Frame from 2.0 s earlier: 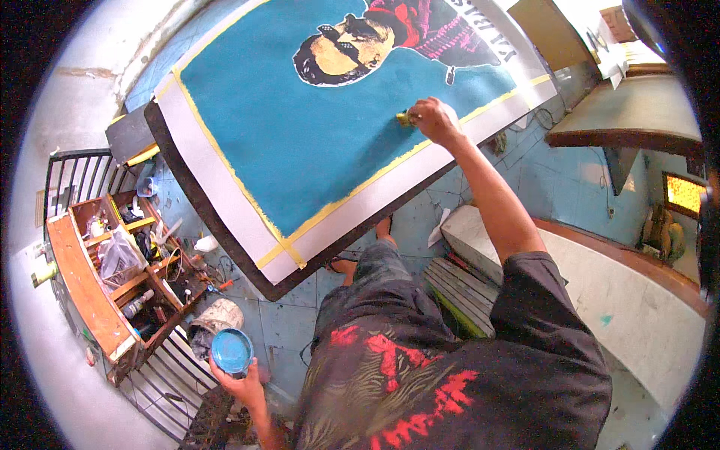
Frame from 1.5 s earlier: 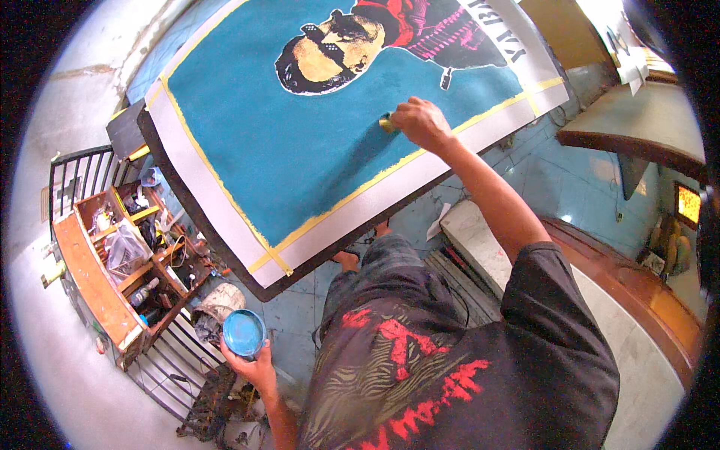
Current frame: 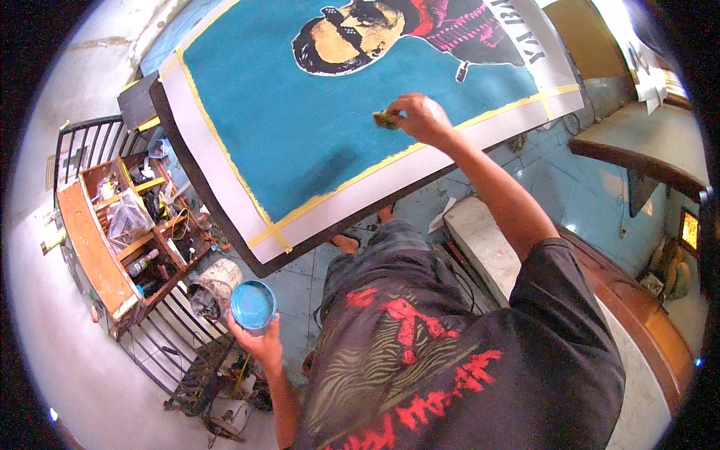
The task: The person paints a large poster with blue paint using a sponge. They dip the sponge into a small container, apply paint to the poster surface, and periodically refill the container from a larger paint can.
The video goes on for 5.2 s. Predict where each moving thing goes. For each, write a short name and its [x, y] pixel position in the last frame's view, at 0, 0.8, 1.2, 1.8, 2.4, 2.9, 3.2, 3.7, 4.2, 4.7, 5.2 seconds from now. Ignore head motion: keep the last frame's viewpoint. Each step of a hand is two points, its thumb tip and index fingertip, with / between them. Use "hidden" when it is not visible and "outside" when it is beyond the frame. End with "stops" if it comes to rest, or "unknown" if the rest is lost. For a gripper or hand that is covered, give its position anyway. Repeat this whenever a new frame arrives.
paint-stained yellow sponge: [385, 119] [374, 130] [355, 140] [331, 146] [311, 152] [310, 165] [350, 117] [368, 115] [376, 138] [354, 141] [376, 118]
shallow round blue lid: [253, 305] [255, 314] [254, 316] [249, 322] [240, 324] [240, 323] [240, 323] [246, 319] [254, 313] [249, 270] [240, 265]
left hand: [275, 315]/[230, 306] [277, 323]/[232, 317] [274, 323]/[231, 318] [267, 329]/[227, 326] [256, 331]/[221, 328] [256, 331]/[220, 327] [257, 330]/[220, 326] [264, 327]/[225, 323] [273, 325]/[231, 313] [266, 277]/[232, 277] [256, 272]/[224, 272]
right hand: [392, 119]/[392, 118] [384, 126]/[383, 124] [363, 135]/[364, 135] [340, 147]/[340, 145] [313, 150]/[320, 148] [320, 159]/[320, 158] [355, 116]/[355, 111] [368, 111]/[372, 109] [385, 140]/[383, 134] [361, 140]/[360, 136] [379, 122]/[383, 116]

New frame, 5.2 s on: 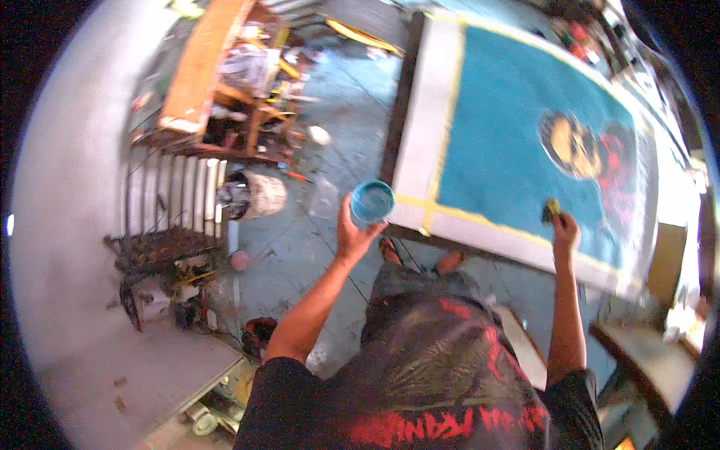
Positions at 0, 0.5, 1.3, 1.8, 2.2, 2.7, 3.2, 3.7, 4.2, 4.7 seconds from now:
paint-stained yellow sponge: [551, 210] [509, 174] [342, 43] [209, 44] [159, 85] [130, 96] hidden hidden hidden hidden
shallow round blue lid: [372, 202] [180, 163] [163, 107] [156, 101] stops
left hand: [385, 221]/[351, 193] [189, 166]/[174, 167] [170, 101]/[157, 116] [185, 85]/[175, 74] [161, 89]/[170, 88] [129, 101]/[136, 103] unknown
right hand: [553, 215]/[554, 213] [516, 180]/[513, 176] [347, 45]/[341, 44] [214, 44]/[211, 47] [157, 87]/[154, 94] [146, 123]/[146, 129] [106, 239]/[116, 257] [99, 242]/[102, 240] [104, 245]/[116, 263] [101, 249]/[112, 254]

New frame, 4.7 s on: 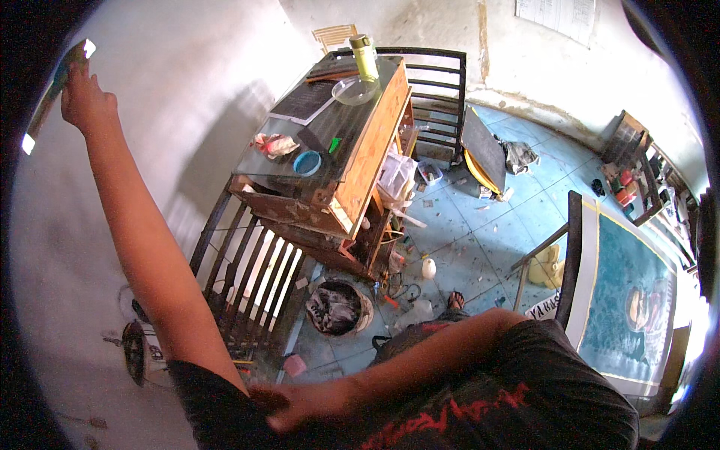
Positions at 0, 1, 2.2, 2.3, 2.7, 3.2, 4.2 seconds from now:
paint-stained yellow sponge: hidden [112, 63] [214, 247] [218, 231] [267, 170] [460, 107] [615, 116]
shallow round blue lid: [306, 163] [306, 163] [310, 168] [311, 167] [393, 136] [562, 166] [613, 167]
left hand: [90, 68]/[79, 63] [124, 66]/[119, 63] [221, 247]/[218, 254] [230, 234]/[219, 236] [292, 161]/[282, 162] [462, 105]/[456, 108] [612, 113]/[615, 117]
right hand: [265, 418]/[240, 398] [344, 402]/[326, 411] [320, 187]/[308, 147] [321, 185]/[311, 147] [391, 168]/[397, 112] [551, 181]/[573, 167] [601, 163]/[619, 181]

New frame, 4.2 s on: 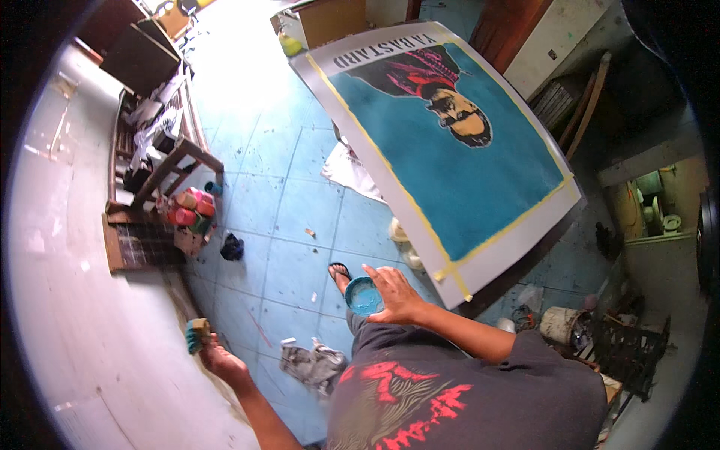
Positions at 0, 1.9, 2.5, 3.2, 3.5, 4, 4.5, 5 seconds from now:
paint-stained yellow sponge: [198, 334] [157, 255] [210, 248] [197, 240] [202, 237] [173, 241] [151, 188] [156, 188]
shallow round blue lid: [364, 296] [182, 140] stops
large blue paint jar with label: [213, 189] [213, 189] [213, 189] [213, 187] [201, 180] [159, 142] [166, 134] [165, 136]
left hand: [203, 344]/[197, 330] [155, 252]/[160, 255] [208, 247]/[211, 248] [197, 238]/[200, 242] [201, 235]/[205, 237] [172, 241]/[176, 241] [149, 187]/[153, 189] [154, 186]/[158, 190]
right hand: [370, 319]/[365, 266] [192, 148]/[188, 128] [232, 198]/[236, 182] [222, 198]/[225, 186] [210, 193]/[216, 182] [170, 147]/[174, 157] [169, 141]/[170, 151] [163, 139]/[166, 149]

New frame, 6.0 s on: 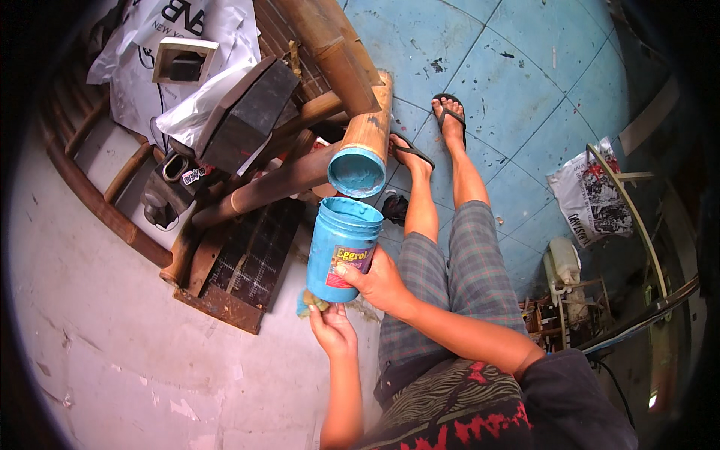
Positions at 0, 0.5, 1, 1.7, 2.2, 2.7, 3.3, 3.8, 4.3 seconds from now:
paint-stained yellow sponge: [312, 301] [260, 272] [245, 277] [251, 254] [240, 249] [239, 243] [233, 242] [221, 251] hidden
shallow round blue lid: [357, 172] [357, 172] [357, 172] [357, 172] [357, 172] [354, 173] [353, 173] [347, 184] outside
large blue paint jar with label: [343, 250] [326, 249] [315, 253] [319, 230] [306, 229] [306, 227] [295, 236] [288, 244] hidden
left hand: [308, 306]/[313, 289] [258, 278]/[273, 252] [247, 285]/[257, 252] [257, 263]/[257, 242] [245, 256]/[245, 237] [245, 249]/[244, 232] [239, 249]/[237, 232] [227, 259]/[224, 241] unknown
right hand: [336, 269]/[338, 245] [321, 277]/[317, 245] [313, 287]/[306, 246] [325, 256]/[300, 237] [386, 203]/[387, 139] [377, 185]/[349, 138] [378, 181]/[356, 138] [364, 191]/[341, 144] unknown

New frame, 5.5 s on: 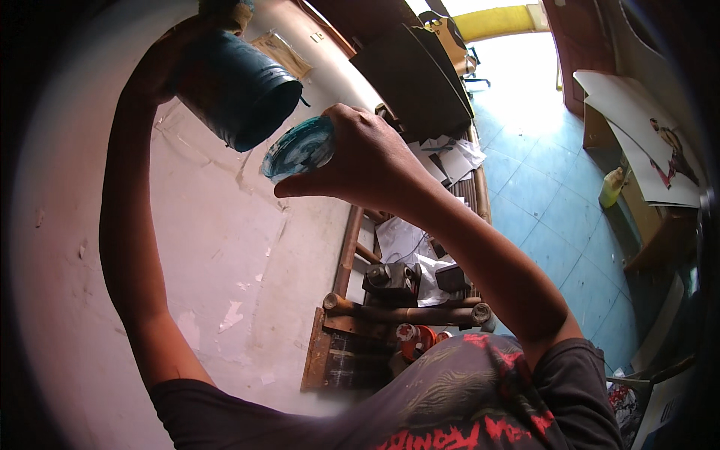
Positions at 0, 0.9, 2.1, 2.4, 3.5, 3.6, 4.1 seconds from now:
paint-stained yellow sponge: [227, 11] [246, 26] hidden hidden hidden hidden hidden
shallow round blue lid: [300, 150] [312, 159] [318, 161] [317, 164] [320, 176] stops
large blue paint jar with label: [236, 90] [241, 99] [224, 116] [227, 116] [221, 138] [218, 143] [225, 145]
left hand: [218, 8]/[234, 11] [229, 6]/[245, 20] [193, 23]/[213, 28] [201, 24]/[215, 30] [191, 45]/[205, 52] [187, 53]/[203, 57] [203, 53]/[217, 60]
right hand: [284, 193]/[333, 129] [298, 204]/[337, 135] [301, 210]/[342, 126] [300, 213]/[340, 133] [305, 222]/[342, 146] stops

